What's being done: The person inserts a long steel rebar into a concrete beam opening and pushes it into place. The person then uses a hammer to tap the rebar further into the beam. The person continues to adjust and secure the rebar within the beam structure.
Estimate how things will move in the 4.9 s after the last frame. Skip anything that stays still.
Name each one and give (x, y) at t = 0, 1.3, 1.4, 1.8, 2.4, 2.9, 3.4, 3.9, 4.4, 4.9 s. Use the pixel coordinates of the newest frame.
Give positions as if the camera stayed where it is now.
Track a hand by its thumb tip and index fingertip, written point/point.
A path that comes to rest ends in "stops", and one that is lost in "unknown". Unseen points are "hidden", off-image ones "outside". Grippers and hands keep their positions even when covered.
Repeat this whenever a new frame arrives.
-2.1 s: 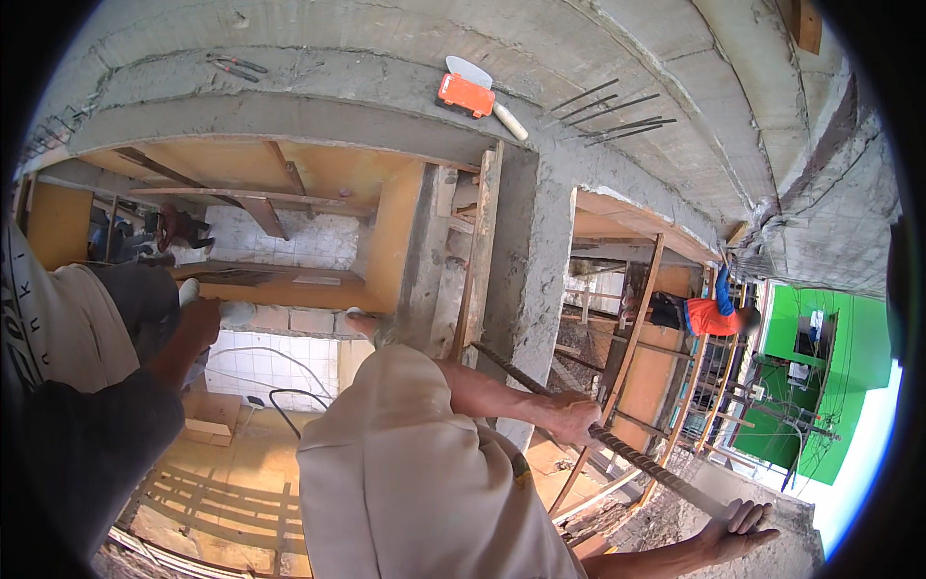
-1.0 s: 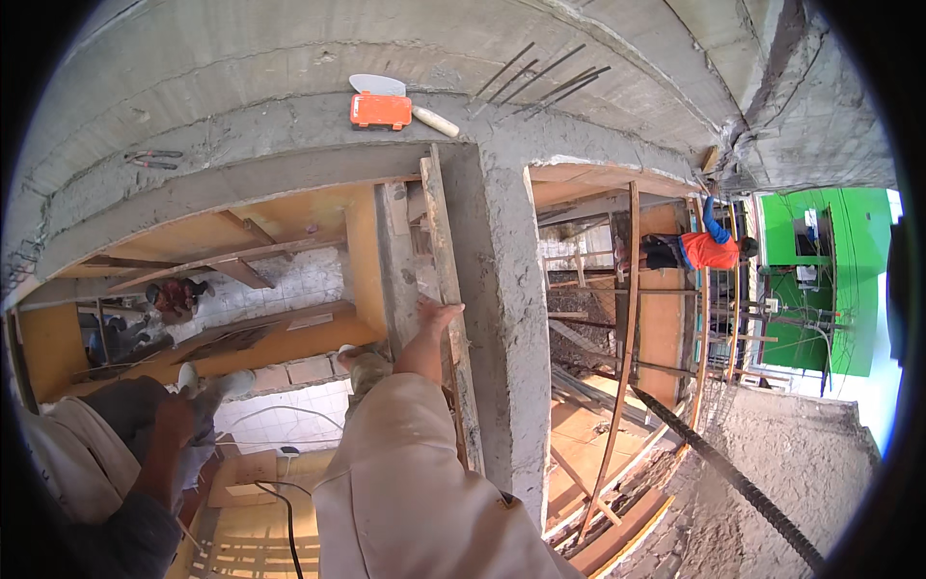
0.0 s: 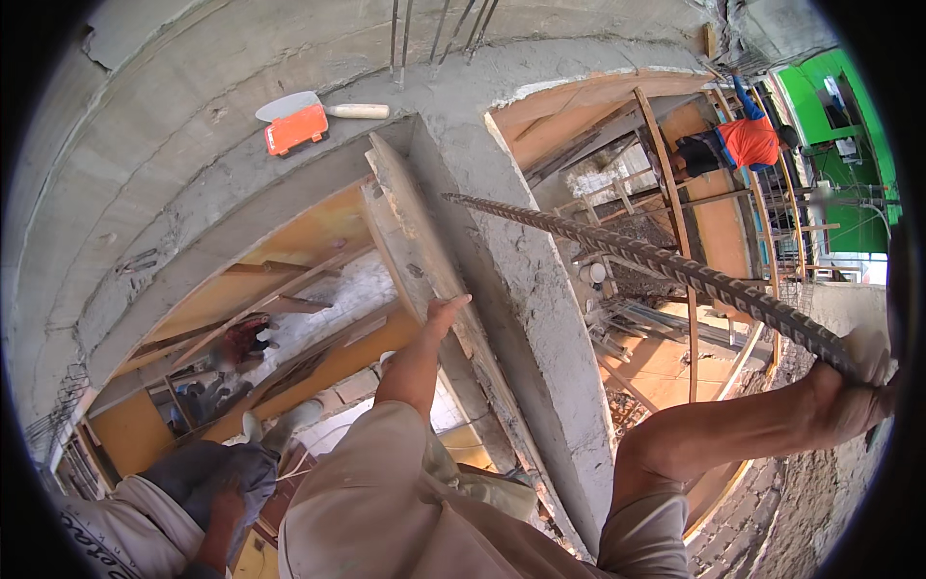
ribbed steel rebar crowbar: hidden (470, 145) (471, 140) (463, 136) (471, 163) (463, 138) (422, 165) (458, 148) (475, 135) (469, 152)
long wooden formwork board: (466, 333) (410, 229) stops
left hand: (470, 297)/(460, 304) (535, 147)/(519, 159) (535, 146)/(519, 155) (536, 131)/(520, 140) (562, 177)/(537, 180) (533, 130)/(526, 135) (529, 185)/(511, 179) (529, 162)/(512, 163) (570, 136)/(546, 138) (539, 162)/(517, 166)

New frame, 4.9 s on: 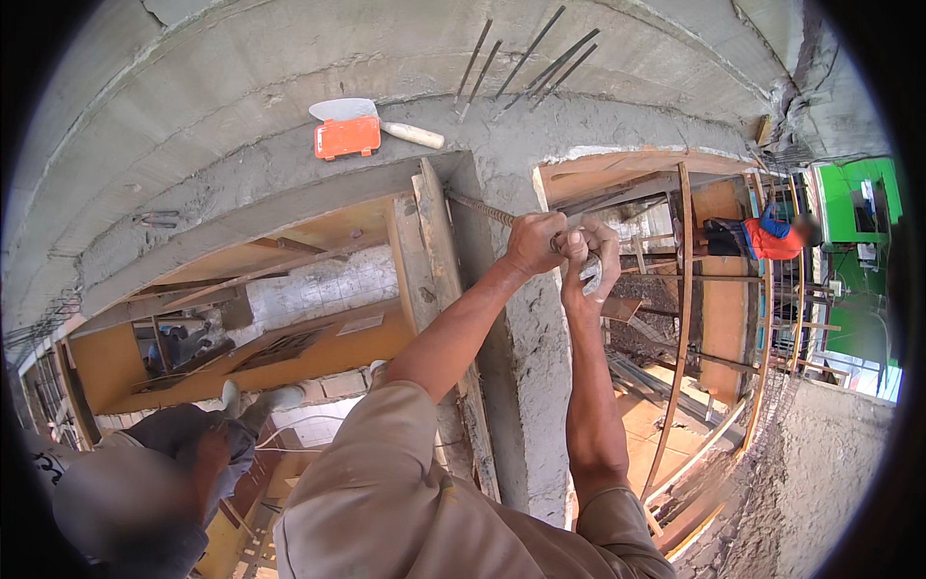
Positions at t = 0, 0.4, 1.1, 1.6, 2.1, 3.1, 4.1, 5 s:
ribbed steel rebar crowbar: (512, 221) (492, 236) (426, 306) (549, 413) (569, 538) outside outside outside
long wooden formwork board: (449, 294) (486, 339) (465, 358) (440, 452) stops
left hand: (575, 244)/(553, 241) (559, 242)/(535, 249) (438, 334)/(428, 334) (585, 440)/(580, 431) (574, 528)/(565, 516) (581, 528)/(595, 509) (552, 543)/(576, 535) (545, 542)/(555, 530)
right hand: (581, 228)/(581, 229) (563, 244)/(566, 239) (378, 380)/(380, 367) (594, 470)/(607, 440) (589, 549)/(630, 538) outside outside outside

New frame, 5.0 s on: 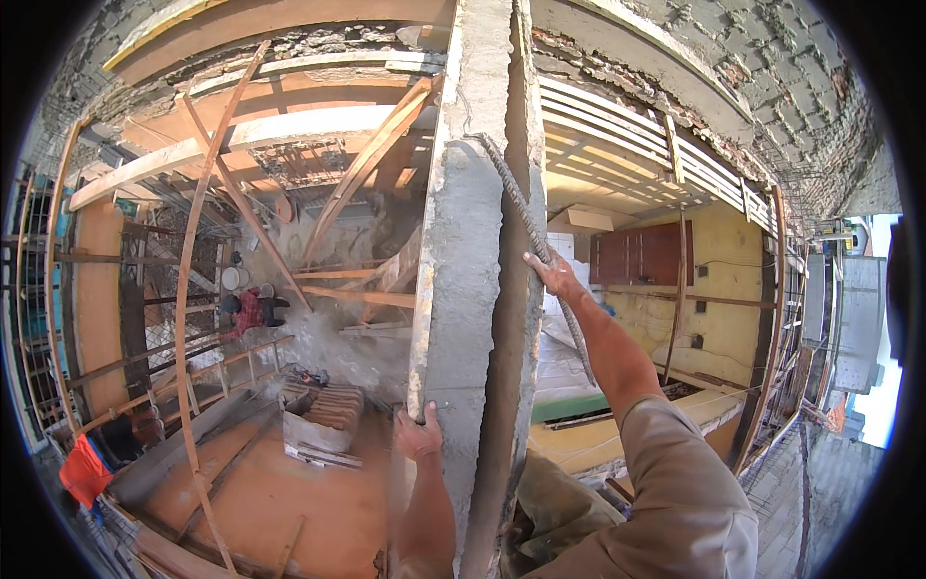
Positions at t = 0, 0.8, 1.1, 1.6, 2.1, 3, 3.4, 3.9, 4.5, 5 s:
ribbed steel rebar crowbar: (541, 249) (536, 254) (529, 264) (512, 285) (572, 227) (752, 155) (737, 105) (719, 140) (675, 74) outside
left hand: (432, 405)/(407, 412) (436, 406)/(412, 412) (427, 409)/(400, 407) (432, 273)/(393, 282) (444, 264)/(414, 280) (442, 262)/(409, 277) (437, 271)/(407, 287) (410, 181)/(378, 190) (605, 38)/(571, 38) outside
right hand: (526, 255)/(541, 247) (527, 265)/(544, 260) (520, 270)/(534, 265) (507, 294)/(524, 277) (574, 238)/(581, 243) (723, 150)/(724, 169) (713, 104)/(718, 126) (713, 155)/(722, 175) (690, 81)/(693, 96) outside

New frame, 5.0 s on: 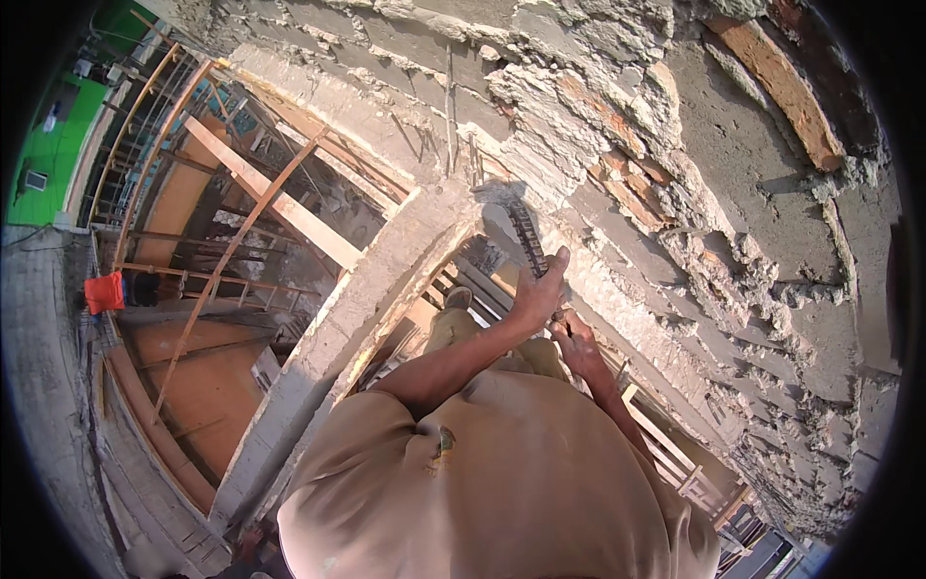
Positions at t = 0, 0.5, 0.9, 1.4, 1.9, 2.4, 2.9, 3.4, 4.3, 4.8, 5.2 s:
ribbed steel rebar crowbar: (544, 275) (489, 192) (378, 174) (467, 263) (396, 184) (422, 256) (430, 247) (448, 218) (472, 246) (509, 303) (451, 226)
long wooden formwork board: (354, 362) (354, 362) (354, 362) (354, 362) (354, 362) (354, 362) (354, 362) (354, 362) (341, 373) (360, 371) (342, 379)
left hand: (564, 254)/(556, 279) (555, 183)/(531, 181) (431, 147)/(419, 160) (516, 253)/(489, 261) (467, 173)/(446, 169) (455, 250)/(448, 253) (486, 222)/(467, 244) (481, 210)/(473, 217) (506, 235)/(496, 247) (529, 289)/(519, 296) (476, 219)/(460, 216)
right hand: (553, 328)/(558, 321) outside (321, 62)/(321, 58) (540, 295)/(533, 234) outside (403, 239)/(423, 223) (418, 218)/(459, 186) (415, 202)/(431, 193) (483, 235)/(499, 224) (536, 348)/(546, 342) (433, 190)/(448, 192)

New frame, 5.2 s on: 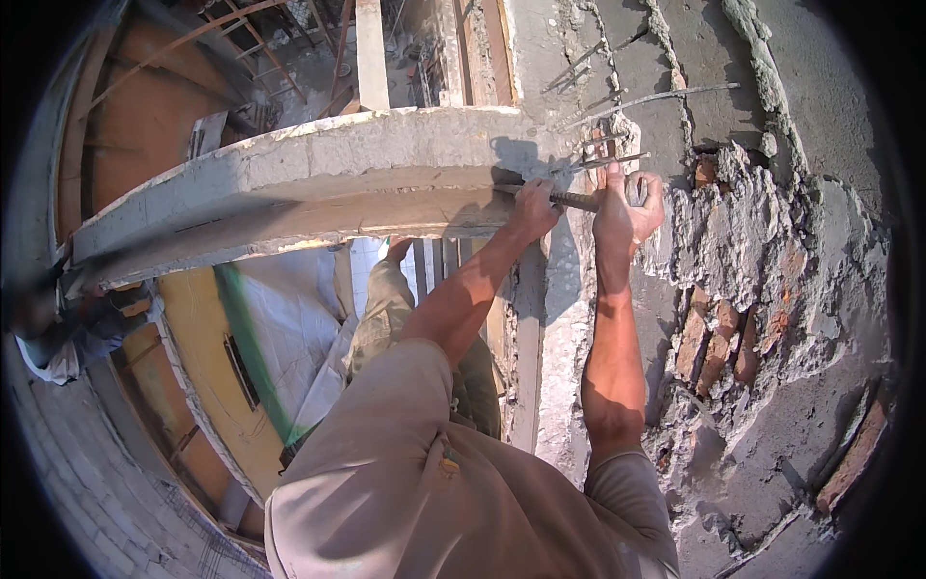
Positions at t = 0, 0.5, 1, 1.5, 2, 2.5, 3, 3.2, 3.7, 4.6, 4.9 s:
ribbed steel rebar crowbar: (558, 197) (524, 284) (644, 306) (488, 312) (604, 248) (470, 316) (601, 247) (506, 226) (507, 282) (453, 288) (512, 206)
long wooden formwork board: (294, 230) (310, 210) (296, 276) (300, 239) (277, 277) (310, 253) (290, 251) (290, 251) (290, 251) (284, 246) (247, 288)
left hand: (567, 210)/(555, 190) (543, 284)/(531, 283) (680, 292)/(638, 296) (512, 307)/(497, 309) (635, 232)/(609, 234) (491, 332)/(480, 333) (637, 228)/(611, 227) (518, 208)/(504, 214) (535, 263)/(512, 270) (481, 280)/(465, 282) (562, 175)/(538, 182)
right hand: (614, 168)/(624, 187) (519, 322)/(534, 327) (764, 371)/(773, 343) (466, 369)/(477, 370) (705, 269)/(724, 252) (451, 397)/(454, 398) (729, 252)/(742, 236) (532, 219)/(546, 220) (532, 307)/(553, 295) (448, 345)/(462, 330) (603, 184)/(629, 140)

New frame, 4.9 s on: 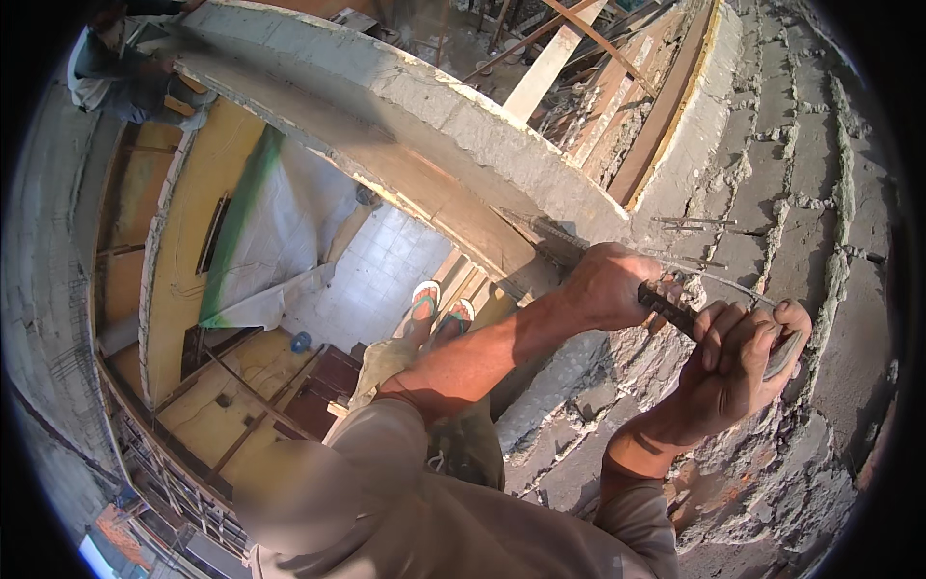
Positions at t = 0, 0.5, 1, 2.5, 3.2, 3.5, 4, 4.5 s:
ribbed steel rebar crowbar: (642, 292) (442, 311) (559, 259) (382, 217) (465, 224) (567, 343) (528, 405) (548, 376)
long wooden formwork board: (388, 171) (368, 173) (278, 190) (347, 160) (337, 156) (370, 170) (401, 191) (401, 191)
left hand: (669, 294)/(645, 285) (449, 332)/(447, 327) (603, 245)/(580, 247) (406, 207)/(398, 213) (488, 208)/(472, 206) (561, 307)/(539, 297) (507, 447)/(510, 446) (516, 401)/(521, 390)
right hand: (767, 329)/(772, 311) (394, 394)/(397, 384) (675, 320)/(720, 281) (360, 267)/(359, 258) (567, 229)/(569, 214) (736, 503)/(671, 493) (465, 496)/(468, 500) (486, 439)/(491, 440)

